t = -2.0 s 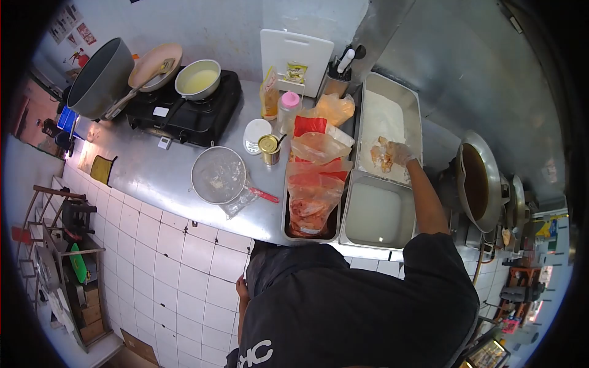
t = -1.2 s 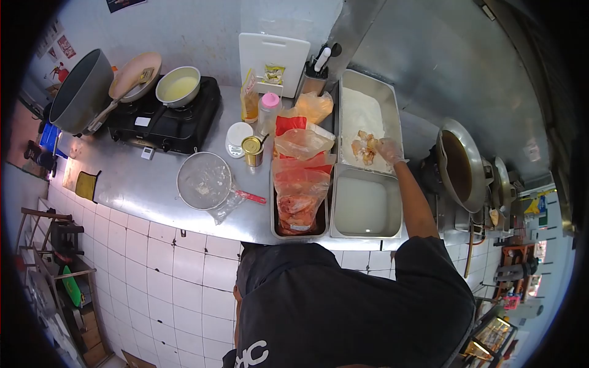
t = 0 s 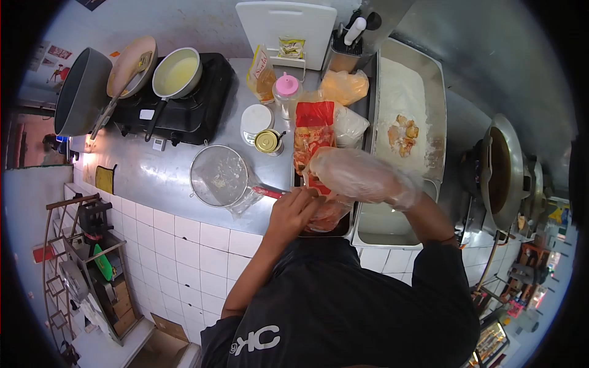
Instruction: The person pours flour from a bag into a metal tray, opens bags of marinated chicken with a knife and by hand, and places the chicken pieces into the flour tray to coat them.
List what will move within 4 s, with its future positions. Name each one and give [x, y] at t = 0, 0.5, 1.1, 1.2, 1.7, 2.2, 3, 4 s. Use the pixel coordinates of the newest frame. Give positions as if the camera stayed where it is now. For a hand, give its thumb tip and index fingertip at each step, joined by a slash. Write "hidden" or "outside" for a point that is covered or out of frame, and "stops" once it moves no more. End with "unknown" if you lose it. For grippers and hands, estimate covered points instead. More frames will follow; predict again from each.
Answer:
red-topped plastic bag of chicken: [314, 136] [314, 136] [314, 136] [314, 136] [314, 136] [314, 136] [313, 139] [332, 185]
clear and red bag of marinated chicken: [327, 208] [330, 206] [322, 200] [322, 200] [322, 200] [322, 200] [334, 205] [325, 224]
pale raw chicken piece: hidden hidden [322, 156] [335, 160] [412, 138] stops
left hand: [314, 209]/[320, 197] [320, 214]/[321, 203] [271, 261]/[273, 249] [274, 266]/[277, 256] [264, 275]/[269, 264] [263, 210]/[263, 196] [319, 232]/[328, 229] [320, 190]/[321, 180]
right hand: [338, 186]/[326, 174] [307, 181]/[306, 178] [321, 176]/[318, 170] [335, 193]/[335, 178] [440, 142]/[444, 139] [349, 138]/[346, 132] [321, 107]/[326, 107] [350, 182]/[344, 180]

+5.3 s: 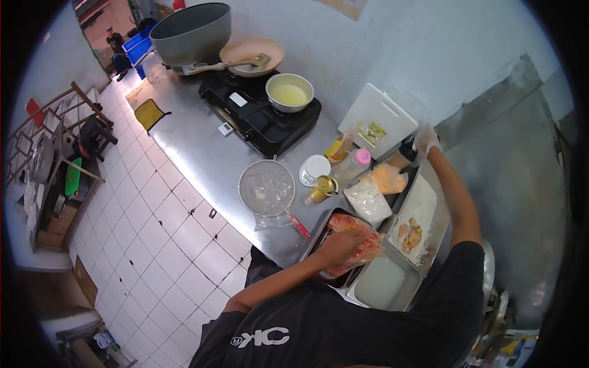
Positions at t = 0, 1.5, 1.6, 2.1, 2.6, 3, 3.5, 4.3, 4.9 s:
large white-handled knife: hidden [410, 264] [397, 264] [384, 274] stops
black spoon: [434, 145] [434, 145] [434, 145] [434, 145] [420, 186] [423, 204] [425, 177] [425, 138] [413, 170]
red-topped plastic bag of chicken: [350, 228] [369, 235] [370, 235] [370, 232] [369, 227] [367, 229] [367, 232] [364, 227] [360, 228]
right hand: [420, 152]/[422, 145] [395, 287]/[392, 290] [383, 288]/[380, 291] [391, 284]/[395, 290] [415, 190]/[414, 187] [419, 203]/[416, 205] [404, 210]/[402, 205] [417, 143]/[415, 145] [415, 219]/[418, 214]

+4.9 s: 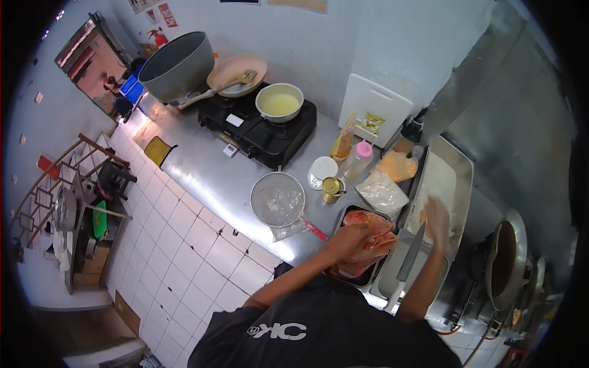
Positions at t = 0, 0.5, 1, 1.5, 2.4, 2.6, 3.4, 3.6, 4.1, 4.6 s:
large white-handled knife: [408, 265] [408, 259] [401, 266] [412, 268] [400, 259] [397, 266] [385, 258] [384, 257] [443, 192] [435, 195]
red-topped plastic bag of chicken: [367, 224] [378, 228] [380, 224] [381, 222] [376, 226] [378, 220] [383, 225] [386, 228] [375, 224] [377, 227]
left hand: [371, 244]/[370, 237] [375, 217]/[375, 215] [380, 208]/[372, 209] [381, 207]/[374, 209] [373, 212]/[373, 213] [376, 206]/[372, 210] [385, 211]/[379, 212] [390, 221]/[384, 222] [359, 217]/[356, 221] [366, 225]/[368, 217]
right hand: [427, 204]/[430, 197] [396, 286]/[404, 287] [402, 299]/[414, 295] [409, 305]/[420, 299] [403, 291]/[410, 290] [407, 295]/[418, 292] [391, 289]/[398, 297] [386, 283]/[394, 292] [442, 233]/[449, 243] [439, 224]/[439, 234]

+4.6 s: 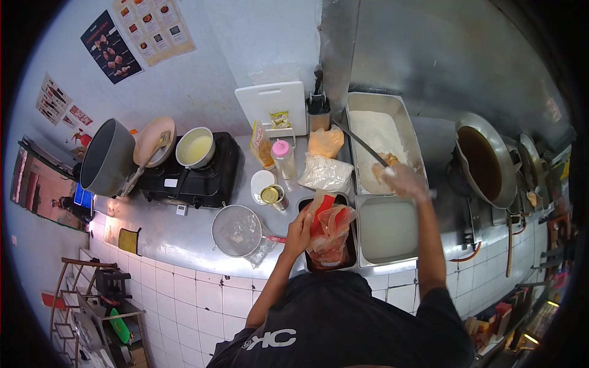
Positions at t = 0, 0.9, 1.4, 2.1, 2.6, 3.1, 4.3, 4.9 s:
large white-handled knife: [366, 149] [336, 75] [328, 94] stops
red-topped plastic bag of chicken: [323, 210] [324, 211] [329, 214] [319, 219] [320, 214] [290, 218] stops
left hand: [309, 214]/[311, 206] [310, 214]/[312, 207] [328, 204]/[316, 199] [312, 207]/[310, 205] [310, 205]/[310, 208] [237, 208]/[249, 211] [260, 214]/[272, 220] [254, 212]/[268, 218]
right hand: [381, 174]/[390, 182] [326, 46]/[334, 40] [335, 201]/[337, 200] [320, 217]/[316, 208] [325, 211]/[325, 204] [333, 223]/[334, 218] [308, 216]/[305, 215] [325, 206]/[319, 195]

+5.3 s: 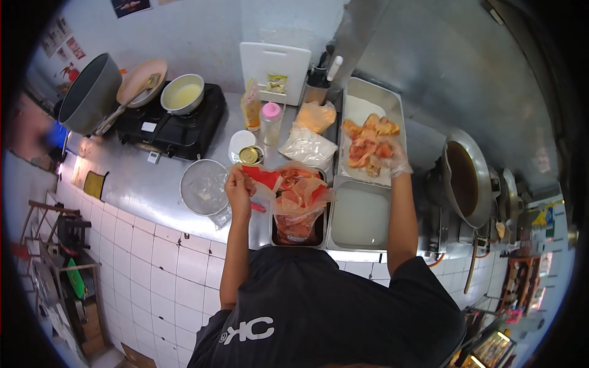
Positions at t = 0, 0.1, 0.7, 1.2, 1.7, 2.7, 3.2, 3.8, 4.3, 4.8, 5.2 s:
handful of marinated chicken pieces: [370, 138] [381, 127] [385, 122] [363, 144] stops
marinated chicken piece: hidden hidden hidden hidden hidden hidden [330, 146] [386, 127] [378, 135] stops
left hand: [235, 168]/[245, 179] [234, 168]/[245, 180] [237, 166]/[246, 179] [240, 167]/[250, 178] [249, 166]/[260, 169] [254, 168]/[266, 169] [243, 169]/[253, 168] [244, 167]/[252, 178] [249, 169]/[258, 181] [248, 169]/[257, 179] [249, 166]/[261, 177]
right hand: [379, 138]/[377, 126] [389, 128]/[386, 114] [386, 117]/[392, 118] [379, 113]/[376, 102] [292, 185]/[291, 184] [289, 170]/[290, 168] [328, 162]/[327, 146] [388, 136]/[385, 129] [313, 169]/[306, 168] [283, 188]/[275, 181] [288, 180]/[289, 181]

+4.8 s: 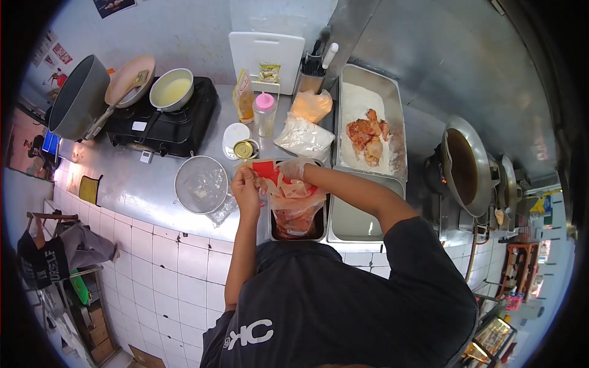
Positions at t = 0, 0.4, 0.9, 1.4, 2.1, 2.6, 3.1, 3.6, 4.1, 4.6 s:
red-topped plastic bag of chicken: [271, 173] [271, 172] [275, 173] [269, 171] [276, 166] [275, 166] [294, 156] [301, 155] [297, 150] [295, 145]
marinated chicken piece: hidden hidden hidden hidden hidden hidden hidden [308, 153] [368, 118] [372, 119]
left hand: [243, 166]/[254, 176] [245, 163]/[257, 173] [253, 165]/[266, 173] [242, 162]/[255, 172] [251, 162]/[263, 171] [250, 160]/[263, 167] [266, 175]/[263, 165] [275, 181]/[275, 178] [270, 180]/[271, 172] [286, 149]/[285, 141]
right hand: [280, 182]/[271, 174] [286, 173]/[286, 173] [261, 176]/[261, 173] [260, 169]/[259, 173] [258, 169]/[259, 173] [261, 169]/[260, 172] [283, 157]/[272, 164] [313, 160]/[305, 155] [368, 132]/[363, 114] [322, 150]/[316, 144]

